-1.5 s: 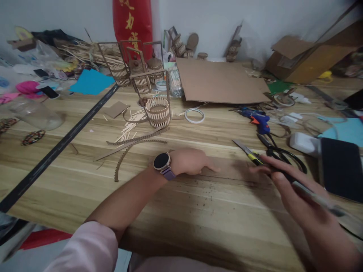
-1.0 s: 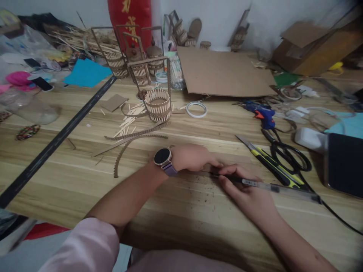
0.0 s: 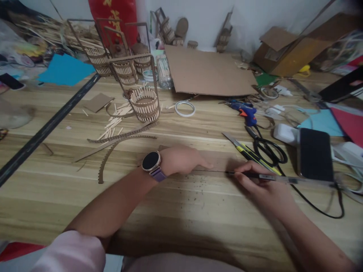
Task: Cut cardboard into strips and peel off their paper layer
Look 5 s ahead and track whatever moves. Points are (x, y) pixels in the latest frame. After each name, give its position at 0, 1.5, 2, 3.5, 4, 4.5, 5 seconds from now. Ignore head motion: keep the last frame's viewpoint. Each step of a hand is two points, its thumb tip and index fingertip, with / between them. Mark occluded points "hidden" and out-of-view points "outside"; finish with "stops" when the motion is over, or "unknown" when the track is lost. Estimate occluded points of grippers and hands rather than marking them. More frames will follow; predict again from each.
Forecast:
black and clear pen: (267, 177) (226, 178) (238, 178) (237, 180) (237, 180) (262, 199) (218, 179)
narrow cardboard strip: (216, 161) (208, 156) (211, 157) (218, 160) (214, 160) (200, 160) (182, 157)
wide cardboard piece with marked line: (213, 174) (213, 174) (213, 174) (213, 174) (213, 174) (213, 174) (183, 171)
left hand: (190, 162)/(212, 168) (196, 165)/(205, 168) (191, 163)/(209, 166) (189, 162)/(209, 164) (188, 162)/(210, 164) (173, 157)/(180, 158) (163, 166)/(172, 164)
right hand: (233, 172)/(236, 177) (201, 173)/(201, 177) (211, 172)/(210, 176) unknown

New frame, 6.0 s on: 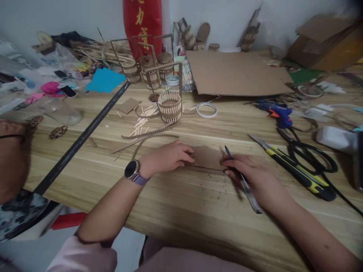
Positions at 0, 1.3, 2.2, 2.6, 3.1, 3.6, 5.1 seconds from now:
black and clear pen: (244, 182) (213, 165) (207, 169) (221, 168) (238, 165) (206, 167) (219, 139)
narrow cardboard strip: (204, 156) (211, 152) (214, 156) (207, 154) (206, 154) (214, 155) (214, 157)
wide cardboard piece with marked line: (204, 171) (235, 175) stops
left hand: (182, 162)/(193, 164) (184, 161)/(181, 163) (180, 158)/(178, 165) (185, 162)/(178, 163) (184, 162)/(179, 162) (180, 158)/(178, 164) (183, 162)/(183, 161)
right hand: (228, 169)/(222, 167) (192, 164)/(189, 165) (184, 166)/(182, 167) (200, 166)/(199, 170) (207, 164)/(208, 168) (183, 166)/(181, 166) (233, 145)/(239, 146)

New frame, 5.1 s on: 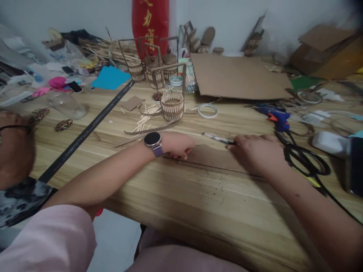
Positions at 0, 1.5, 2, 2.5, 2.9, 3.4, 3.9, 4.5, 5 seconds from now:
black and clear pen: (218, 139) (223, 127) stops
yellow and black utility knife: (309, 178) (303, 164) (298, 165) (304, 171) (292, 176) (281, 181) (274, 182) (269, 168) (230, 165)
narrow cardboard strip: (213, 156) (217, 146) (217, 146) (217, 146) (217, 146) (214, 136) (211, 136) stops
wide cardboard piece with marked line: (214, 170) (214, 170) (214, 170) (214, 170) (227, 160) (223, 154) (223, 155) (221, 160) (218, 159)
left hand: (182, 159)/(183, 158) outside unknown
right hand: (232, 145)/(237, 147) (284, 155)/(289, 159) (279, 156)/(280, 162) (281, 164)/(278, 162) (273, 174)/(265, 164) (266, 179)/(254, 168) (263, 183)/(253, 172) (247, 167)/(249, 171) (227, 168)/(228, 169)

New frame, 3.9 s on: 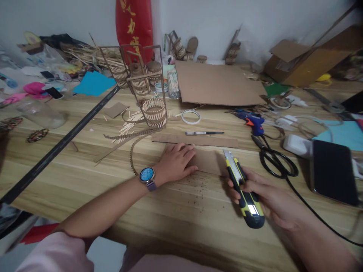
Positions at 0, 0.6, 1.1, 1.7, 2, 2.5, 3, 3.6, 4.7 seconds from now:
yellow and black utility knife: (243, 189) (241, 175) (210, 173) (207, 172) (207, 173) (206, 173) (207, 174) (208, 174) (218, 177)
left hand: (197, 168)/(194, 155) (199, 180)/(196, 159) stops
right hand: (237, 188)/(230, 177) (224, 173)/(227, 177) (208, 174)/(210, 174) (206, 173)/(208, 173) (209, 172)/(210, 176) (215, 172)/(209, 178) (212, 172)/(211, 177) (214, 172)/(214, 178) (225, 176)/(223, 182)

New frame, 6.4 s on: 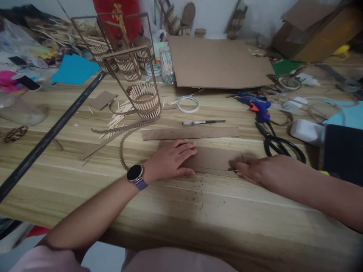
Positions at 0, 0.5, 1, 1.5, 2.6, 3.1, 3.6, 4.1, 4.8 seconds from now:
yellow and black utility knife: hidden hidden (251, 173) (252, 174) (253, 174) (263, 176) (207, 165) (204, 167) (202, 166)
wide cardboard piece with marked line: (205, 159) (205, 159) (205, 160) (205, 160) (205, 160) (204, 160) (200, 157) stops

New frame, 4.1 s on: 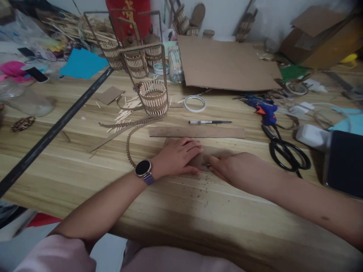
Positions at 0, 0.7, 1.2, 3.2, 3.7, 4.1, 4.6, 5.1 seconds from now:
yellow and black utility knife: (209, 166) (206, 165) (224, 170) (266, 178) (291, 188) (259, 180) (236, 163) (202, 161)
wide cardboard piece with marked line: (205, 153) (205, 153) (208, 157) (210, 158) (216, 161) (230, 192) (221, 188) (213, 187)
left hand: (201, 175)/(200, 152) (200, 174)/(201, 152) (201, 174)/(201, 152) (202, 173)/(202, 148) (208, 151)/(203, 151) (226, 185)/(215, 174) (212, 212)/(204, 219) (185, 142)/(190, 136)
right hand: (215, 166)/(216, 169) (223, 166)/(214, 170) (235, 168)/(230, 174) (268, 177)/(266, 181) (252, 159)/(245, 157) (228, 161)/(231, 163) (207, 167)/(212, 164) (203, 163)/(205, 165)

